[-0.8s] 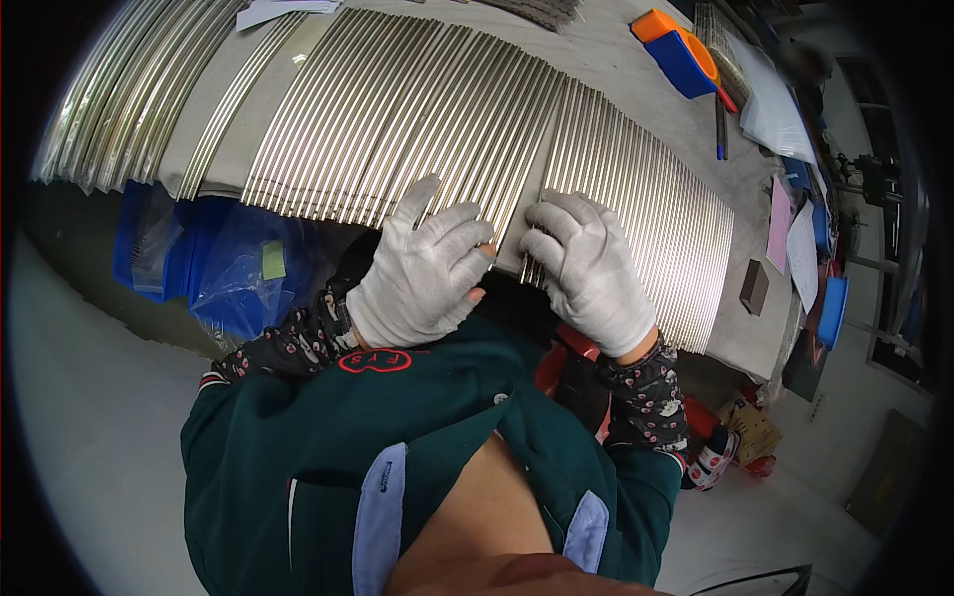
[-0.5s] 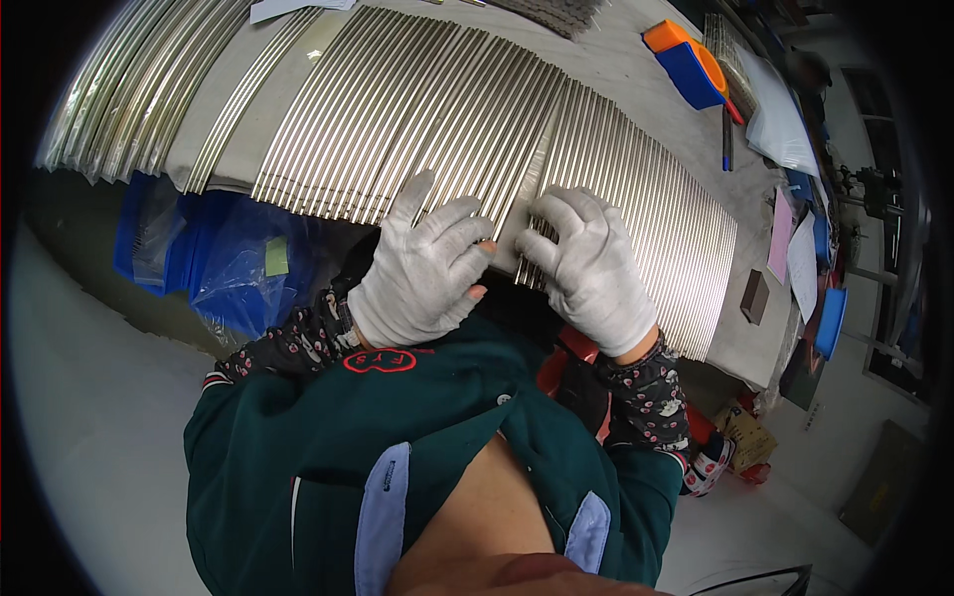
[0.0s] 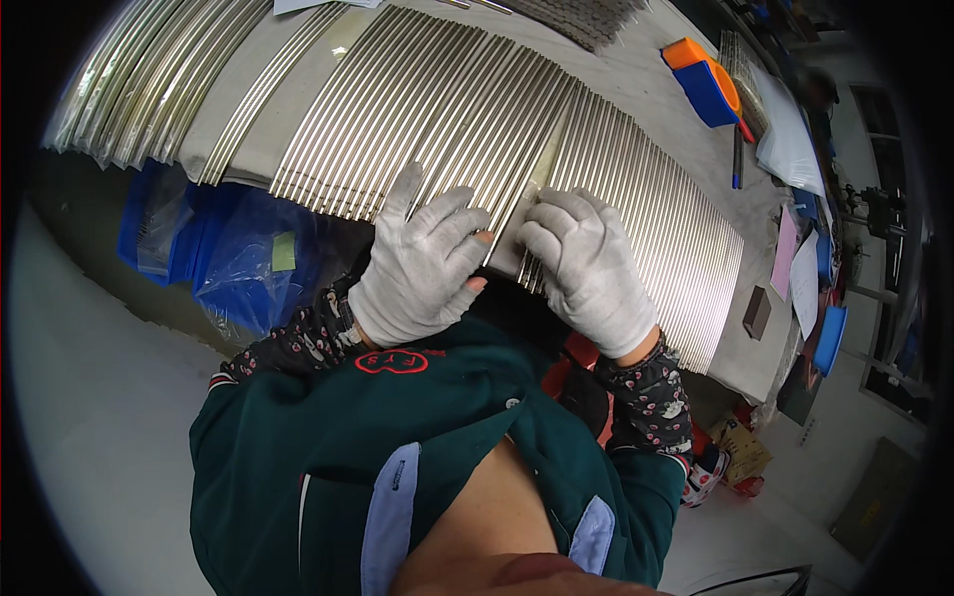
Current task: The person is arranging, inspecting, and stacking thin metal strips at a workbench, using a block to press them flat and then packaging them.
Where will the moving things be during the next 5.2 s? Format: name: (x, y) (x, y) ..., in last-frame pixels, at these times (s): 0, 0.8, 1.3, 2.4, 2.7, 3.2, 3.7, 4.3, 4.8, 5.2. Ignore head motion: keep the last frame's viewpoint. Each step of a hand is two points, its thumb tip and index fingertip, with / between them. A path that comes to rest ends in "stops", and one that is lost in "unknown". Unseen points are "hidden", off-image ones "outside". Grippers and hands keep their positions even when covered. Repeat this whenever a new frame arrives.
row of shiny metal strips: (425, 119) (394, 100) (324, 78) (352, 85) (390, 87) (390, 103) stops
small bunch of metal strips: (256, 86) (256, 86) (256, 86) (256, 86) (256, 86) (268, 60) (264, 56) (247, 79) (269, 97) (263, 95)
left hand: (501, 284)/(480, 240) (469, 240)/(458, 170) (352, 206)/(342, 122) (265, 136)/(238, 44) (376, 205)/(343, 71) (255, 40)/(236, 19) (255, 31)/(248, 25) (354, 33)/(418, 7) (320, 109)/(350, 95) (282, 111)/(335, 82)
right hand: (531, 257)/(522, 233) (491, 215)/(488, 166) (364, 161)/(377, 85) (373, 200)/(379, 82) (430, 249)/(419, 131) (463, 244)/(462, 132) (469, 244)/(474, 137) (544, 242)/(552, 154) (546, 242)/(549, 157) (523, 234)/(527, 146)

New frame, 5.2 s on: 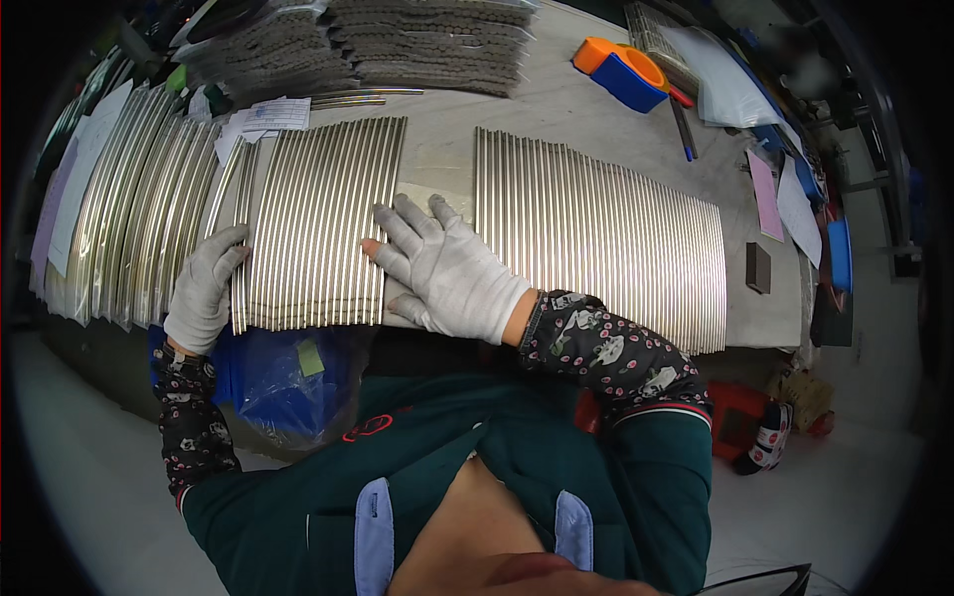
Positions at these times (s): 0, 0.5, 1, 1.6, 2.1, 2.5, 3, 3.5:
row of shiny metal strips: (325, 223) (335, 222) (304, 202) (288, 208) stops
small bunch of metal strips: (237, 231) (197, 245) hidden hidden hidden hidden hidden hidden
clear plastic bag: (726, 83) (726, 83) (726, 83) (734, 87) (719, 75) (720, 81) (729, 85) (683, 132)
left hand: (227, 267)/(245, 244) (257, 317)/(244, 243) (316, 304)/(301, 209) (442, 335)/(447, 249) (477, 300)/(492, 209) (480, 283)/(484, 207) (504, 263)/(531, 204) (547, 182)/(550, 139)
right hand: (395, 300)/(373, 236) (356, 310)/(328, 245) (356, 313)/(321, 238) (732, 126)/(738, 117) (739, 106)/(738, 108) (734, 108)/(732, 112) (756, 109)/(762, 115) (630, 212)/(641, 178)

